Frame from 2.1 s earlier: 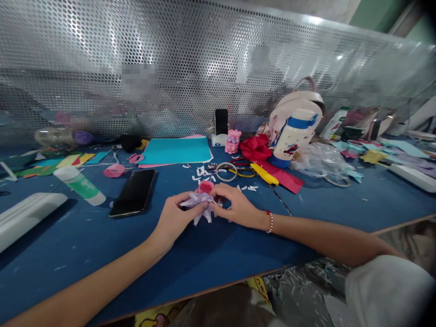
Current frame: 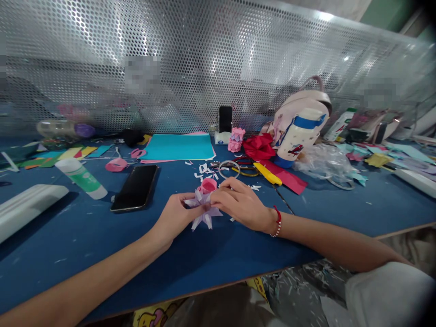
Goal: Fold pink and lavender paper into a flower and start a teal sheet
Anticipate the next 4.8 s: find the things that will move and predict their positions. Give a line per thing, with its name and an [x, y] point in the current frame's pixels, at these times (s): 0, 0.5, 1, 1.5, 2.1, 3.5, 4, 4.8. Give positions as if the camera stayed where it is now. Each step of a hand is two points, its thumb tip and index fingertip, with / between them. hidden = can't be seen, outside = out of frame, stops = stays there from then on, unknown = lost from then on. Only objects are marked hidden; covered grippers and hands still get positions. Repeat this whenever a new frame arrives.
lavender paper flower: [204, 208] [204, 208] [204, 209] [206, 211] [206, 208] [199, 198] [202, 202] [205, 206]
left hand: [213, 206]/[210, 205] [215, 207]/[211, 204] [214, 207]/[210, 207] [215, 207]/[211, 208] [213, 206]/[210, 208] [207, 195]/[202, 196] [211, 201]/[206, 200] [212, 204]/[207, 207]
right hand: [216, 199]/[211, 201] [216, 201]/[211, 201] [214, 204]/[210, 204] [216, 201]/[207, 204] [217, 201]/[212, 202] [215, 199]/[219, 195] [219, 193]/[214, 200] [212, 205]/[212, 192]

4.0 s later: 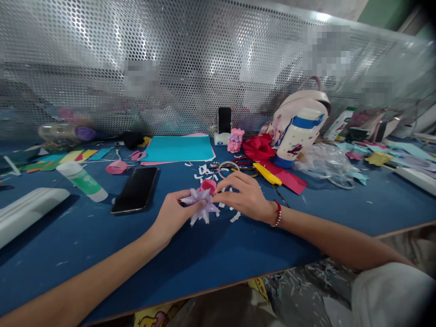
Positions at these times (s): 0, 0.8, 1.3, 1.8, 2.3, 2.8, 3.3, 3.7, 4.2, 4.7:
right hand: [219, 195]/[213, 201] [212, 206]/[211, 193] [217, 201]/[219, 199] [216, 202]/[216, 201] stops

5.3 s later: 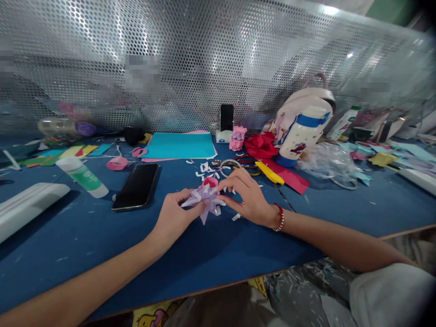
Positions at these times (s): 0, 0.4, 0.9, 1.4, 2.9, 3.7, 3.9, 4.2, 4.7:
lavender paper flower: [206, 201] [205, 200] [205, 201] [200, 193] [203, 197] [207, 202] stops
left hand: [209, 200]/[207, 203] [210, 199]/[206, 204] [211, 201]/[207, 206] [206, 192]/[201, 196] [209, 198]/[205, 200] [213, 204]/[207, 212] [213, 204]/[208, 213] [212, 203]/[211, 202] [215, 205]/[213, 203]
right hand: [218, 197]/[217, 193] [215, 203]/[215, 198] [214, 204]/[215, 201] [230, 182]/[230, 186] [222, 191]/[217, 190] [213, 201]/[217, 196] [213, 201]/[217, 196] [218, 193]/[221, 189] [216, 199]/[216, 196]

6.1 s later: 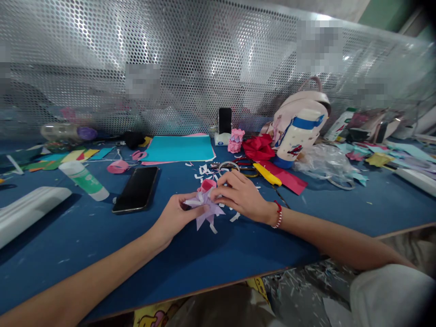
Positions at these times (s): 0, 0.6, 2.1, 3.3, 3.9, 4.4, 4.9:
right hand: [214, 202]/[213, 198] [214, 200]/[215, 195] [233, 197]/[229, 200] [218, 198]/[217, 196] [215, 201]/[212, 198] stops

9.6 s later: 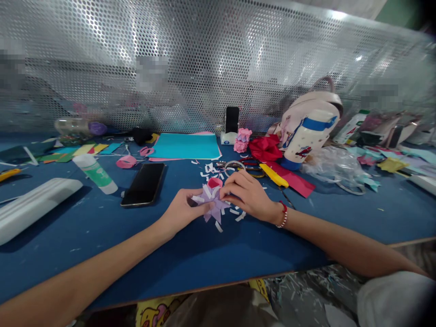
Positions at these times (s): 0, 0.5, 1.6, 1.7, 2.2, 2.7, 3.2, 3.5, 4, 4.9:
lavender paper flower: [213, 203] [212, 203] [213, 205] [213, 205] [212, 205] [213, 209] [206, 193] [209, 196] stops
left hand: [219, 206]/[216, 205] [217, 204]/[217, 204] [219, 206]/[216, 207] [220, 209]/[216, 207] [220, 206]/[216, 207] [217, 210]/[212, 204] [213, 194]/[210, 191] [215, 198]/[212, 195] [215, 200]/[213, 198] [213, 193]/[209, 193]
right hand: [222, 199]/[222, 198] [221, 199]/[221, 196] [223, 201]/[223, 197] [223, 202]/[224, 197] [223, 199]/[222, 198] [231, 201]/[231, 205] [232, 179]/[234, 180] [225, 192]/[224, 185] [225, 192]/[223, 190] [232, 184]/[228, 179]

